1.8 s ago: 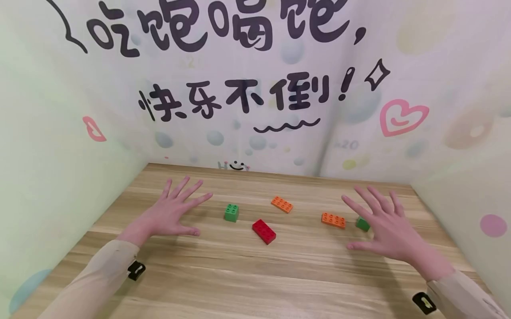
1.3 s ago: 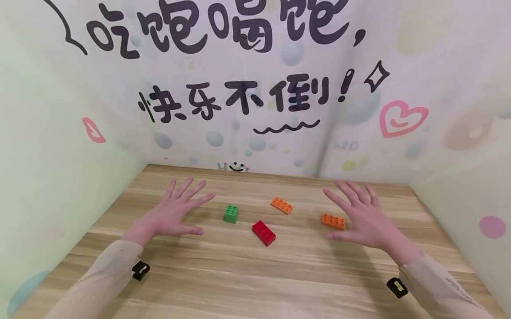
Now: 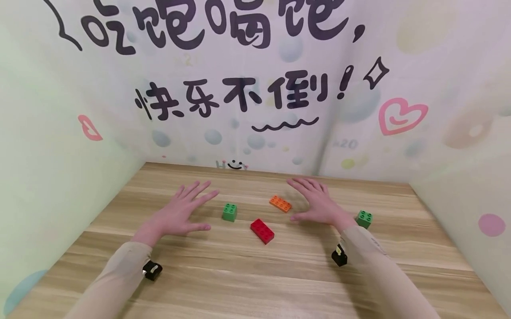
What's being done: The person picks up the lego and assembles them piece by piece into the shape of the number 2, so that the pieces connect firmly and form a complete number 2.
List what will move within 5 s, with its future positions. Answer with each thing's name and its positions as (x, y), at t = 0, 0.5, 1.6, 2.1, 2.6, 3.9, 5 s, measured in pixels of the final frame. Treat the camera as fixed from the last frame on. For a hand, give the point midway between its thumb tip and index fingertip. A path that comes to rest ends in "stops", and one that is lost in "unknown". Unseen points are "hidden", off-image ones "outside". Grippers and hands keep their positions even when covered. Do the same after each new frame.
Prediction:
flat orange lego plate: (280, 204) (280, 204) (280, 204) (280, 204) (281, 205) (284, 218) (286, 235)
right hand: (288, 199) (283, 199) (279, 204) (280, 204) (283, 205) (289, 218) (290, 234)

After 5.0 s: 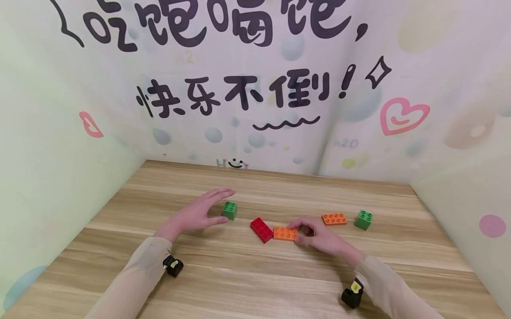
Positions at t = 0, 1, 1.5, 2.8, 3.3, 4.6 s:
flat orange lego plate: (286, 234) (282, 243) stops
right hand: (290, 234) (286, 243) stops

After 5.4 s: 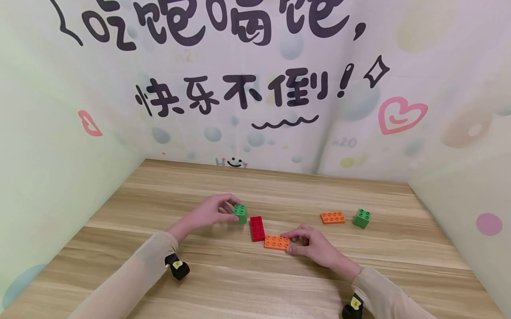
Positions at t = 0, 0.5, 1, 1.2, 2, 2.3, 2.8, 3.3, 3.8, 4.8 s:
green square lego brick: (240, 214) (249, 219) (258, 229) (259, 231) (263, 239) (264, 239) (265, 237) (266, 236) stops
red rectangular lego brick: (256, 229) (256, 229) (256, 229) (256, 229) (256, 229) (256, 229) (260, 219) (260, 214) stops
left hand: (240, 212) (249, 219) (259, 227) (259, 229) (264, 237) (265, 237) (265, 236) (267, 235) (268, 234) (271, 232)

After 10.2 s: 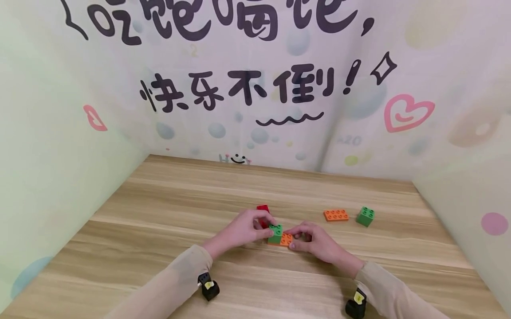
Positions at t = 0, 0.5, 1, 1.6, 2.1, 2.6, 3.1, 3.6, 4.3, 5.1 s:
left hand: (274, 230) (276, 229) (275, 230) (273, 228) (263, 215) (262, 209) (263, 207) (262, 208) (265, 209) (264, 213)

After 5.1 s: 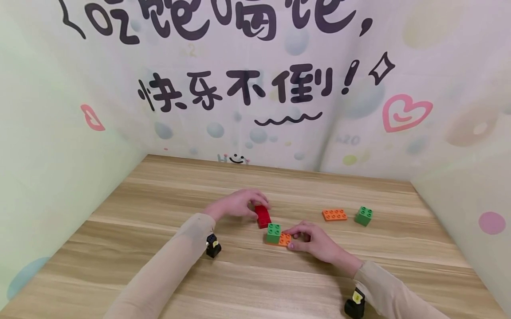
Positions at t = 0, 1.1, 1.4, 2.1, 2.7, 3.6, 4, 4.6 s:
left hand: (263, 212) (256, 216) (254, 217) (252, 218) (252, 220) (252, 221) (253, 218) (257, 213)

